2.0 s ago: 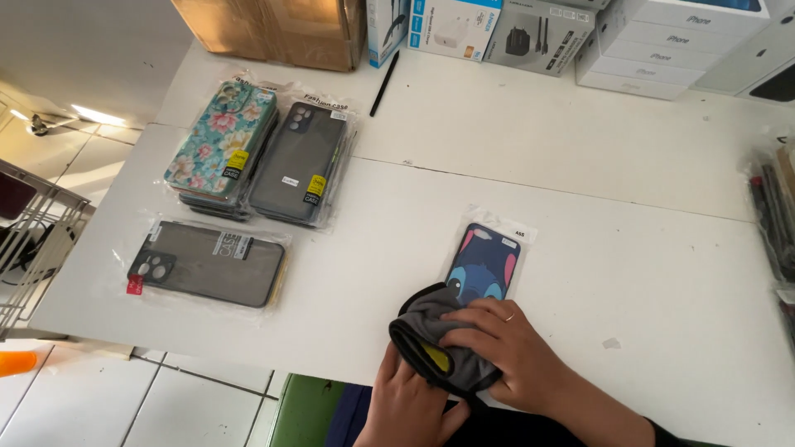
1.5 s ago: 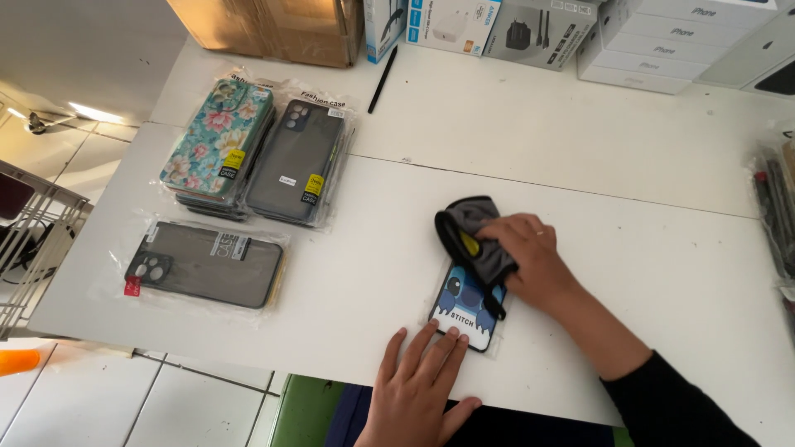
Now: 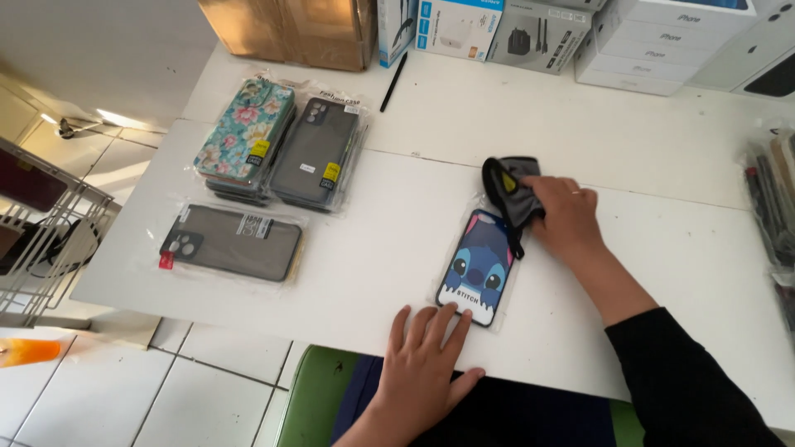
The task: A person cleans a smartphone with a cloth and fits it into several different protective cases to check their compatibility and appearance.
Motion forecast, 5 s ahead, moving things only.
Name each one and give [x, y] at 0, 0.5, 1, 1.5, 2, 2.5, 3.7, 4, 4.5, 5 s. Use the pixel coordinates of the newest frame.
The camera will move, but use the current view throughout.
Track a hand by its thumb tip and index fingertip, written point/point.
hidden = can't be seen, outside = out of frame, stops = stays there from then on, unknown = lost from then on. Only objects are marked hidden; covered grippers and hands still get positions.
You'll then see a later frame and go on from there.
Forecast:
gray cleaning cloth with black trim: [513, 194] [544, 207] [544, 207] [544, 207] [544, 207] [544, 207] [448, 340] [445, 309] [463, 207] [460, 345]
blue Stitch phone case in plastic sleeve: [477, 267] [482, 272] [479, 276] [491, 282] [485, 294] [481, 293] [487, 285] [477, 280] stops
left hand: [484, 366]/[468, 315] [486, 335]/[453, 260] [496, 339]/[483, 295] [495, 359]/[484, 300] [473, 357]/[447, 315] [461, 351]/[449, 292] [466, 392]/[470, 383] [460, 374]/[468, 369] [478, 354]/[488, 335] [469, 370]/[483, 344]
right hand: [539, 219]/[523, 183] [502, 313]/[526, 279] [500, 321]/[503, 282] [505, 341]/[524, 281] [451, 367]/[464, 308] [447, 367]/[452, 320] [501, 363]/[459, 351] [501, 327]/[451, 317] [510, 235]/[473, 209] [517, 347]/[470, 342]

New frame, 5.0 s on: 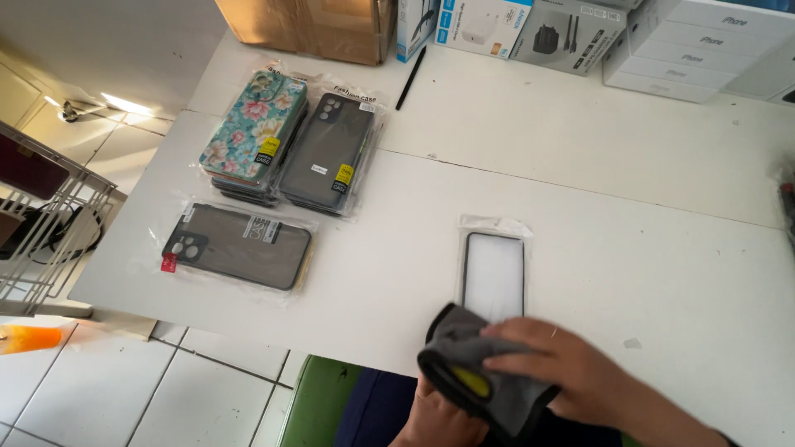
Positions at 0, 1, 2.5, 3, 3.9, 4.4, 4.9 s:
gray cleaning cloth with black trim: [478, 370] [512, 184] stops
blue Stitch phone case in plastic sleeve: [493, 294] [489, 300] [518, 303] [523, 306] [519, 309] [432, 288] [263, 246]
left hand: [483, 390]/[498, 363] [500, 408]/[507, 364] [538, 416]/[501, 317] [535, 368]/[524, 315] [514, 352]/[517, 308] [400, 326]/[334, 255] [245, 291]/[158, 255]
right hand: [534, 368]/[487, 363] [524, 220]/[544, 162] [550, 382]/[578, 333] [522, 400]/[551, 364] [562, 381]/[572, 340] [480, 357]/[487, 297] [326, 270]/[301, 240]

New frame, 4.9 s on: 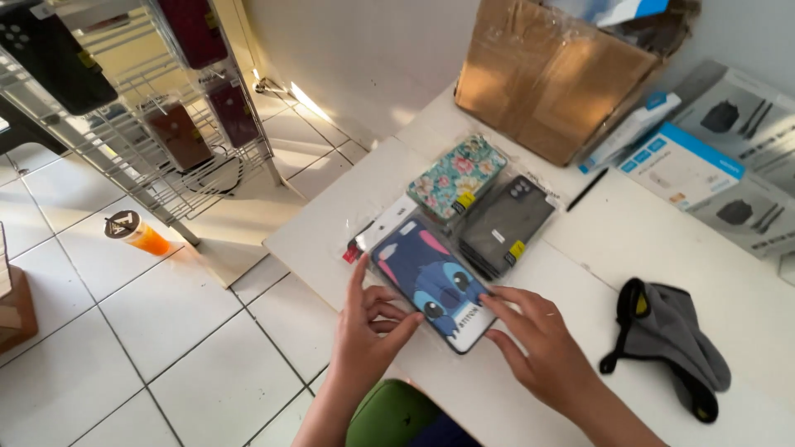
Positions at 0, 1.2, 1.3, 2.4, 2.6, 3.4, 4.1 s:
blue Stitch phone case in plastic sleeve: [434, 283] [410, 268] [409, 269] [415, 267] stops
left hand: [418, 318]/[365, 253] [366, 240]/[364, 218] [366, 240]/[366, 220] [434, 159]/[404, 135] [451, 174]/[429, 156] [458, 179]/[435, 159] [379, 234]/[374, 195]
right hand: [489, 334]/[481, 297] [459, 306]/[444, 298] [459, 309]/[445, 297] [542, 255]/[569, 235] [531, 241]/[555, 225] [523, 230]/[542, 216] [500, 326]/[489, 293]

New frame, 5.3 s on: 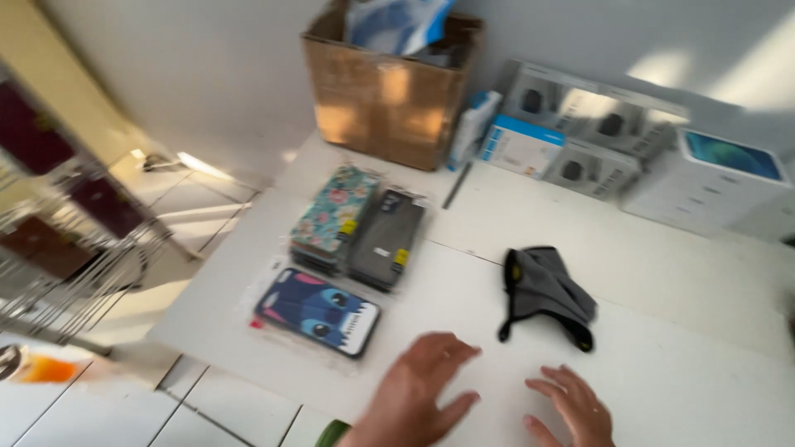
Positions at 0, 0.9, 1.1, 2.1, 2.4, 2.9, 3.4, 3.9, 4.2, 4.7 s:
left hand: [477, 393]/[477, 351] [491, 428]/[490, 374] outside/[525, 397] outside outside outside outside outside/[751, 415] outside outside
right hand: [528, 416]/[531, 384] outside/[611, 420] outside outside outside outside outside outside outside outside

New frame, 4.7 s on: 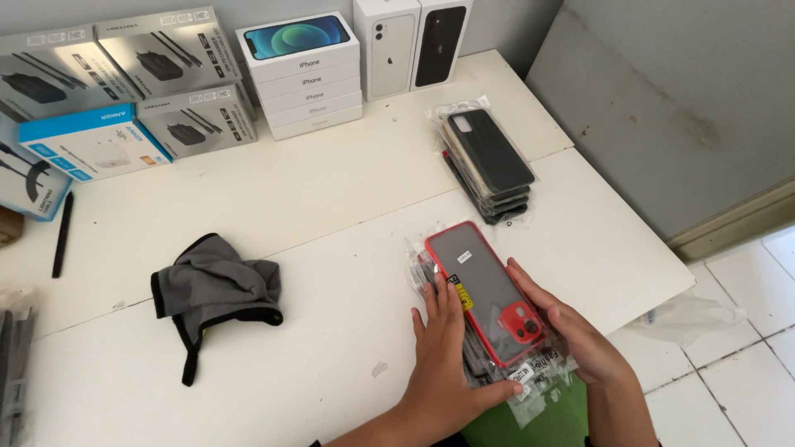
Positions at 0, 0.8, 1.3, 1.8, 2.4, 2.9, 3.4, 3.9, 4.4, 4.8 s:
red-edged translucent phone case: [486, 292] [345, 381] [288, 417] [289, 417] [285, 412] [280, 415] [292, 412] [286, 434] [268, 375] [263, 355]
clear plastic sleeve with barcode label: [491, 303] [348, 396] [292, 434] [293, 433] [287, 430] [283, 431] [299, 429] outside [262, 363] [257, 343]
left hand: [524, 384]/[448, 280] outside/[288, 374] outside/[245, 408] outside/[250, 407] outside/[249, 406] outside/[243, 413] outside/[258, 428] outside [222, 372]/[241, 348] [233, 361]/[239, 327]
right hand: [548, 302]/[507, 268] [391, 440]/[395, 351] outside/[317, 403] outside/[317, 405] outside/[318, 399] outside/[314, 402] [351, 433]/[330, 395] outside/[319, 406] [309, 384]/[310, 341] [322, 385]/[316, 382]

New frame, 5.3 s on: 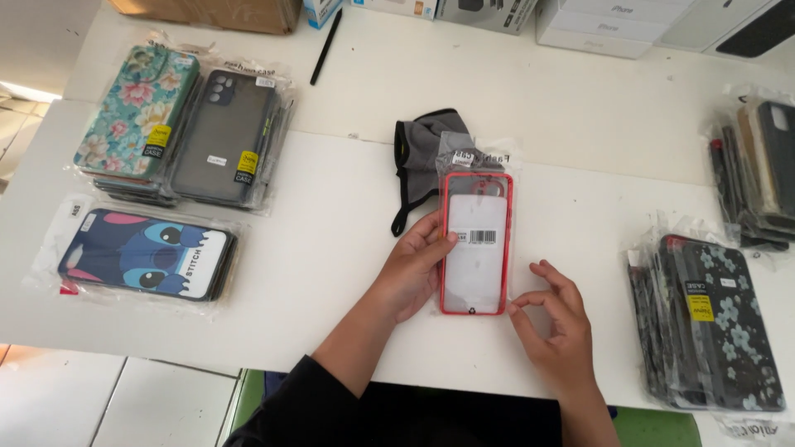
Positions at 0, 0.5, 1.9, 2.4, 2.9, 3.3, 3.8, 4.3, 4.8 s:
red-edged translucent phone case: [476, 243] [471, 241] [467, 238] [456, 234] [455, 232] [447, 259] [454, 297] [457, 329] [511, 380]
clear plastic sleeve with barcode label: [477, 228] [471, 228] [466, 228] [455, 222] [454, 220] [445, 219] [446, 210] [436, 205] [436, 206]
left hand: [454, 234]/[459, 211] [449, 235]/[453, 209] [445, 226]/[449, 202] [444, 222]/[456, 213] [448, 232]/[466, 209] [426, 219]/[468, 218] [422, 216]/[444, 192] [411, 215]/[432, 186] [410, 215]/[436, 186]
right hand: [514, 308]/[514, 306] [498, 323]/[497, 326] [486, 327]/[506, 315] [480, 322]/[470, 318] [468, 317]/[456, 299] [453, 336]/[449, 333] [423, 386]/[475, 315] [431, 394]/[469, 325] outside/[551, 376]

